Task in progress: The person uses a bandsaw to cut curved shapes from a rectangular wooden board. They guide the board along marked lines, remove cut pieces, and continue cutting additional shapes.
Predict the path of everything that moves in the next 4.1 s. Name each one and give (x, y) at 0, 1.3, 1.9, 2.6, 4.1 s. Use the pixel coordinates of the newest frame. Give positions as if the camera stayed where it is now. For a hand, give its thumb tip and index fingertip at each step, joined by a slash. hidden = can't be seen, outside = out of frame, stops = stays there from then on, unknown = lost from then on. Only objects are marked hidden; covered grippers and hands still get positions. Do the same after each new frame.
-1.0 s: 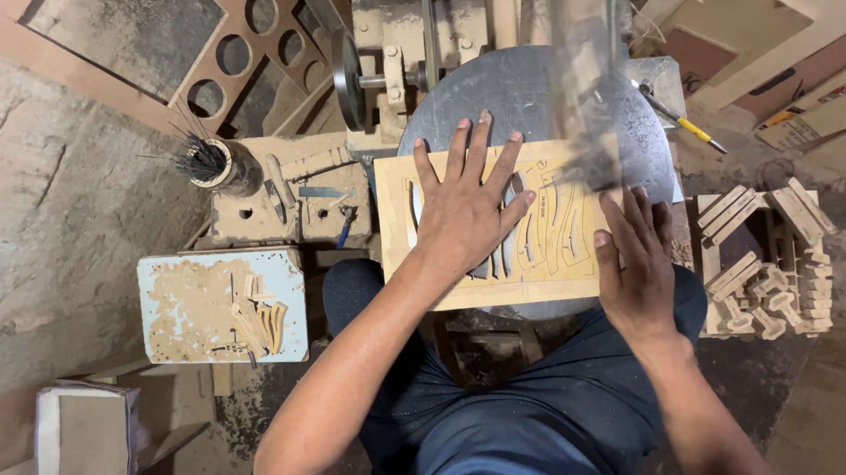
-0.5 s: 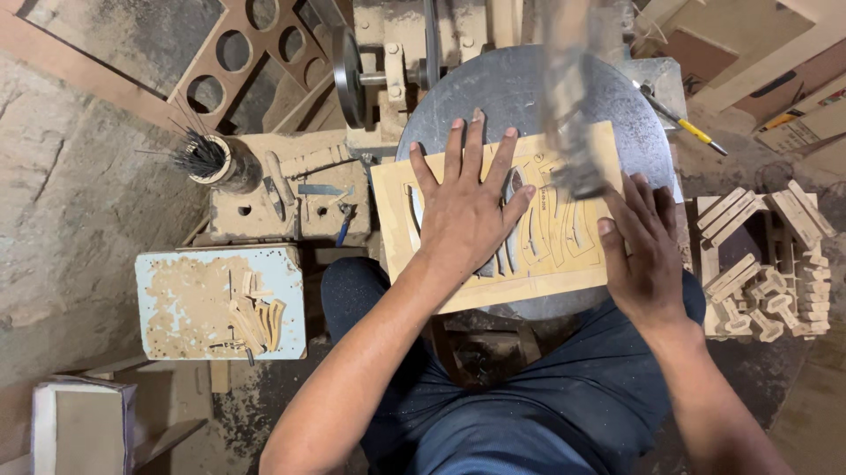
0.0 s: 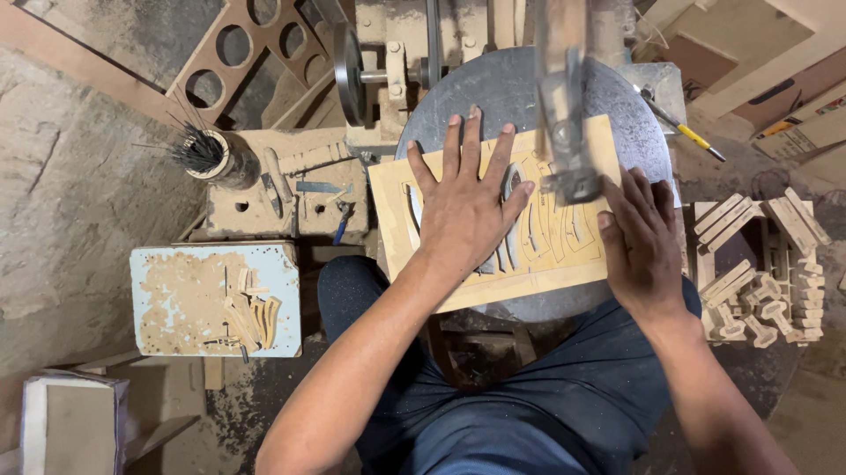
rectangular wooden board with curved cutouts: (498, 215) (501, 204) (503, 196) (503, 186) (503, 165)
left hand: (529, 184)/(506, 127) (529, 172)/(501, 115) (530, 163)/(506, 107) (535, 157)/(515, 98) (547, 142)/(540, 82)
right hand: (609, 217)/(606, 181) (608, 199)/(603, 164) (610, 201)/(605, 168) (600, 200)/(599, 164) (590, 208)/(583, 179)

